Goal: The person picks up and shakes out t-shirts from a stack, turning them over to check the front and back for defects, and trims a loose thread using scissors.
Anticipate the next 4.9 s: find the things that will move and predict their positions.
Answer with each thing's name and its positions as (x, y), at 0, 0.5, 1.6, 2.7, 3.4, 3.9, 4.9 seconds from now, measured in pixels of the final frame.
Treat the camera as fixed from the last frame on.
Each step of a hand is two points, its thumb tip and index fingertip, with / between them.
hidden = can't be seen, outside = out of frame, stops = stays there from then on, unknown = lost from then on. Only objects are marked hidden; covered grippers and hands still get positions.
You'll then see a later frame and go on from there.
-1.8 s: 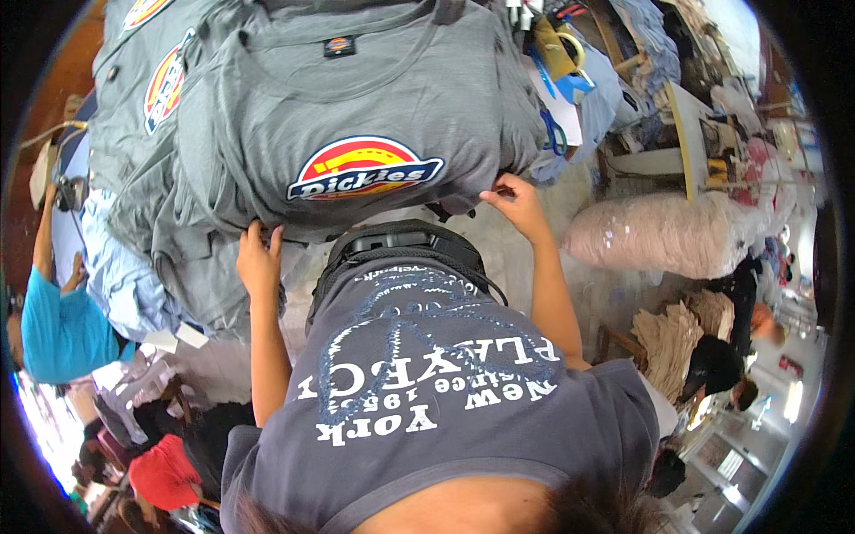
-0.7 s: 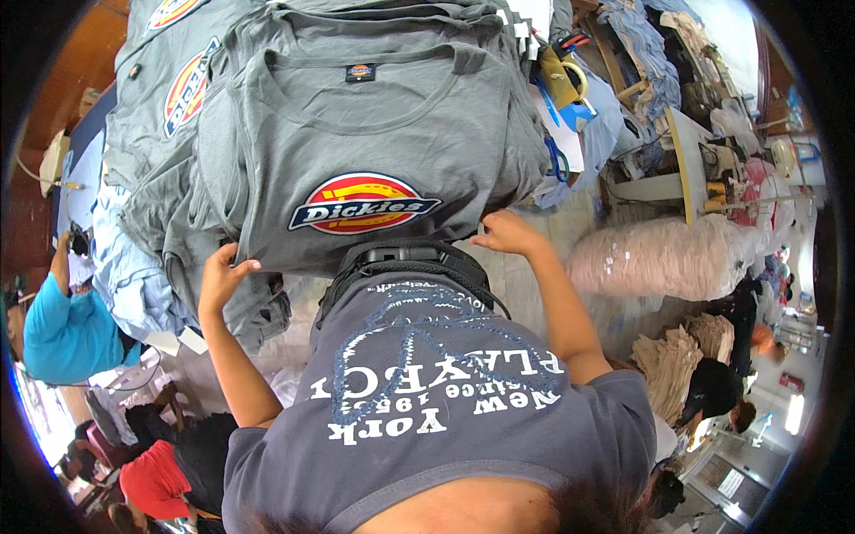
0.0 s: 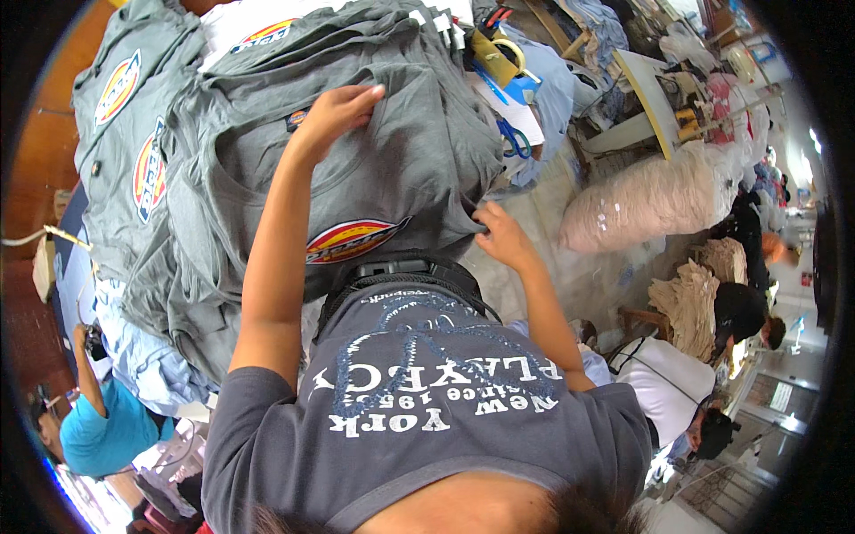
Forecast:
gray Dickies logo t-shirt: (354, 207) (388, 178) (378, 180) (368, 181) (348, 199) (220, 307) (279, 204)
left hand: (383, 91)/(377, 92) (330, 10)/(354, 15) (243, 94)/(292, 72) (381, 48)/(383, 61) (213, 194)/(205, 156) (50, 359)/(62, 335) (258, 290)/(239, 290)
right hand: (481, 237)/(478, 220) (513, 214)/(522, 218) (477, 224)/(481, 215) (513, 151)/(523, 141) (389, 55)/(392, 41) (639, 91)/(629, 50) (212, 111)/(207, 101)

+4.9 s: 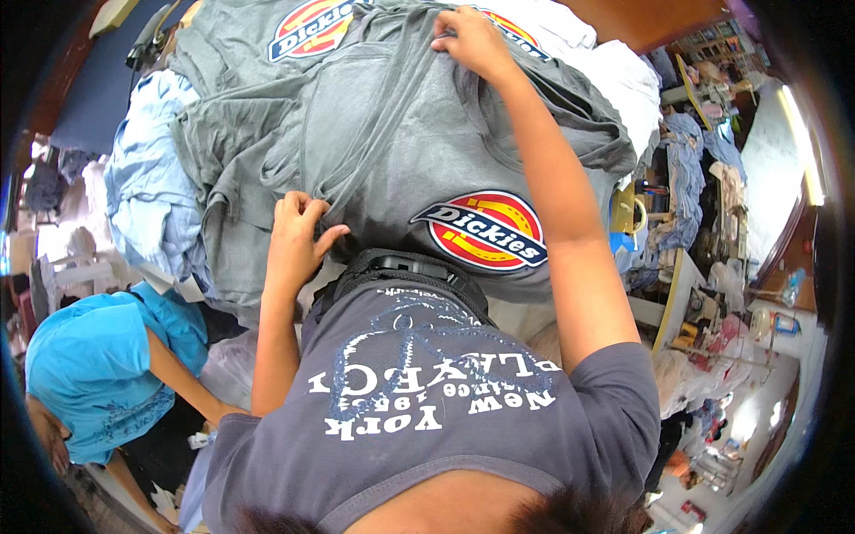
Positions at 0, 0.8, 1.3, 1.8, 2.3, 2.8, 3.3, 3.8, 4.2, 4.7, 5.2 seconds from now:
gray Dickies logo t-shirt: (434, 180) (466, 194) (472, 185) (490, 196) (481, 192) (470, 182) (497, 197) (490, 198) (487, 198) (495, 207) (487, 194)
left hand: (344, 229)/(324, 213) (387, 257)/(385, 241) (332, 227)/(309, 211) (485, 153)/(470, 122) (437, 13)/(442, 15) (437, 18)/(435, 21) (380, 210)/(372, 186) (303, 189)/(301, 183) (304, 179)/(301, 174) (357, 188)/(377, 167) (457, 71)/(449, 35)
right hand: (444, 43)/(448, 31) (535, 105)/(530, 98) (523, 103)/(518, 83) (611, 143)/(623, 131) (628, 125)/(632, 124) (599, 120)/(602, 121) (587, 285)/(591, 277) (567, 298)/(581, 292) (569, 298)/(578, 299) (584, 279)/(592, 264) (574, 161)/(588, 138)

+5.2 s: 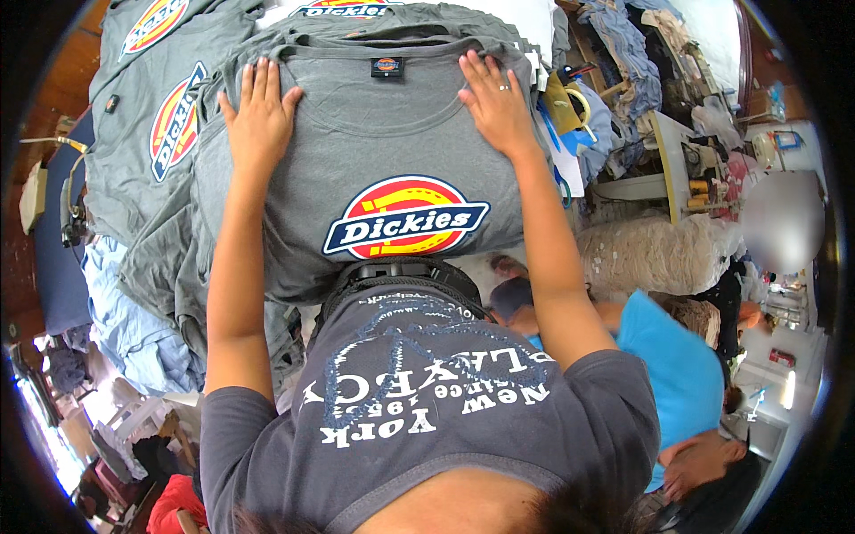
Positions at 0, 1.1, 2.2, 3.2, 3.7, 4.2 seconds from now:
gray Dickies logo t-shirt: (394, 180) (393, 178) (394, 175) (405, 187) (411, 97) (458, 94)
left hand: (299, 90)/(273, 63) (276, 42)/(259, 59) (286, 36)/(270, 44) (235, 45)/(209, 52) unknown
right hand: (468, 93)/(469, 63) (466, 32)/(470, 32) (452, 24)/(462, 27) (528, 41)/(524, 44) unknown

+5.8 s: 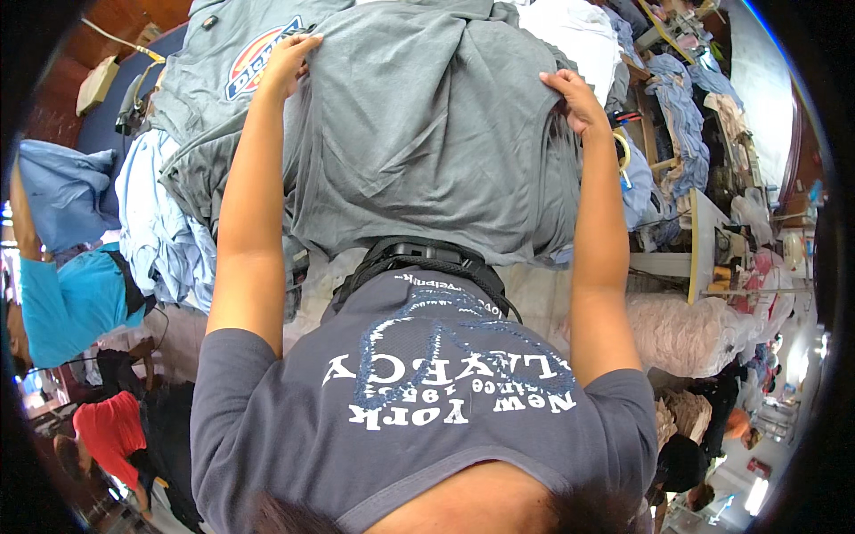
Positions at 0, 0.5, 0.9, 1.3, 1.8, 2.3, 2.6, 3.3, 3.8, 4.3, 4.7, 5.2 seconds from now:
gray Dickies logo t-shirt: (430, 140) (438, 139) (433, 155) (431, 177) (431, 174) (431, 155) (432, 144) (433, 145) (417, 146) (410, 142) (423, 147) (439, 147)
left hand: (323, 37)/(315, 40) (241, 179)/(233, 152) (258, 229)/(259, 214) (272, 278)/(266, 265) (403, 129)/(405, 88) (306, 40)/(297, 42) (304, 27)/(304, 35) (322, 31)/(309, 37) (302, 49)/(291, 44) (277, 75)/(281, 49) (328, 281)/(335, 256) (260, 141)/(276, 138)
right hand: (545, 75)/(549, 73) (621, 209)/(632, 195) (610, 249)/(618, 220) (590, 289)/(589, 272) (472, 140)/(476, 101) (578, 82)/(573, 95) (588, 84)/(591, 87) (595, 84)/(603, 85) (603, 70)/(610, 75) (606, 124)/(608, 111) (555, 266)/(565, 247) (631, 169)/(619, 163)

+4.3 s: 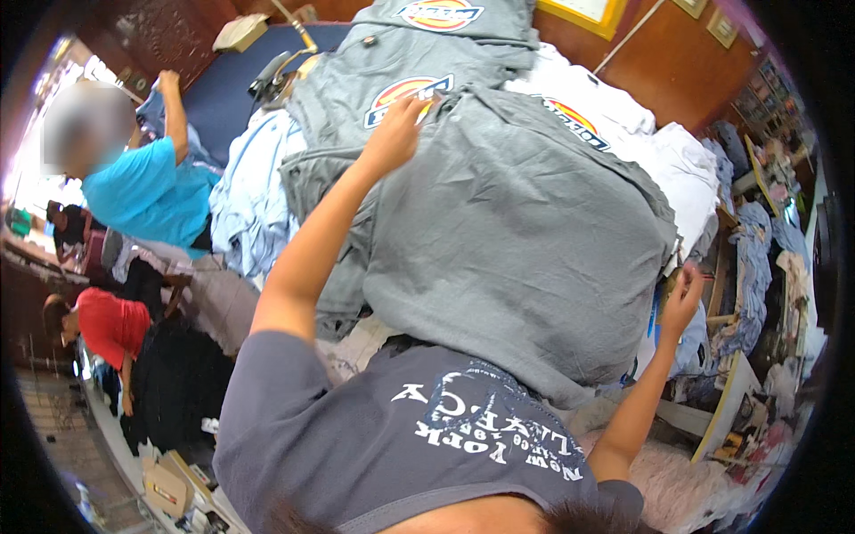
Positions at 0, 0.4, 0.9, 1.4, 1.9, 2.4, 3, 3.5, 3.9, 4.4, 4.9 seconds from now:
gray Dickies logo t-shirt: (514, 240) (523, 247) (539, 260) (543, 200) (462, 133) (245, 51) (394, 82) stops
gray inside-out t-shirt: hidden hidden hidden (515, 263) (515, 263) (515, 263) (515, 263) (533, 273) (522, 279) (523, 254) (531, 243)
left hand: (423, 127)/(435, 105) (393, 327)/(410, 310) (394, 188)/(407, 191) (383, 108)/(398, 115) (165, 33)/(175, 19) (167, 30)/(160, 30) (402, 169)/(399, 161) (410, 257)/(408, 236) (349, 213)/(347, 202) outside (390, 232)/(382, 221)
right hand: (683, 278)/(688, 266) (588, 393)/(604, 380) (687, 330)/(678, 322) (731, 295)/(731, 268) (745, 35)/(727, 22) outside (613, 173)/(612, 167) (615, 360)/(640, 365) (643, 382)/(651, 384) (749, 196)/(758, 193) (613, 364)/(627, 363)

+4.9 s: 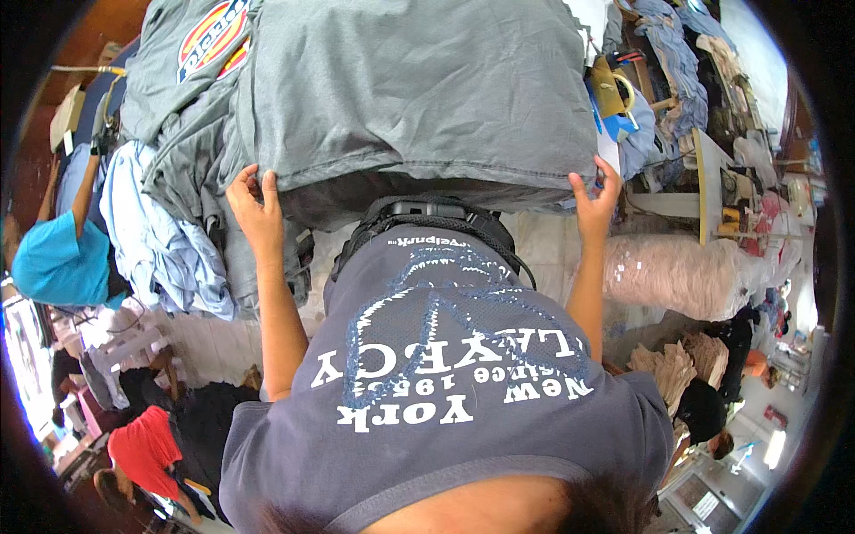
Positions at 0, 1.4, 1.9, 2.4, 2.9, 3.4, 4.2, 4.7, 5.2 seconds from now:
gray inside-out t-shirt: (421, 93) (407, 56) (410, 63) (442, 65) (447, 50) (477, 92) (484, 25) (428, 105) (426, 295)
left hand: (274, 171)/(260, 166) (315, 137)/(312, 116) (406, 157)/(414, 124) (336, 125)/(330, 105) (432, 96)/(422, 91) (498, 252)/(492, 225) (421, 42)/(440, 44) (369, 77)/(398, 86) (425, 268)/(422, 261)
right hand: (578, 172)/(592, 167) (530, 125)/(535, 101) (494, 142)/(501, 112) (585, 135)/(598, 122) (563, 127)/(564, 124) (458, 120)/(453, 94) (522, 65)/(526, 57) (523, 122)/(524, 113) (530, 237)/(527, 227)

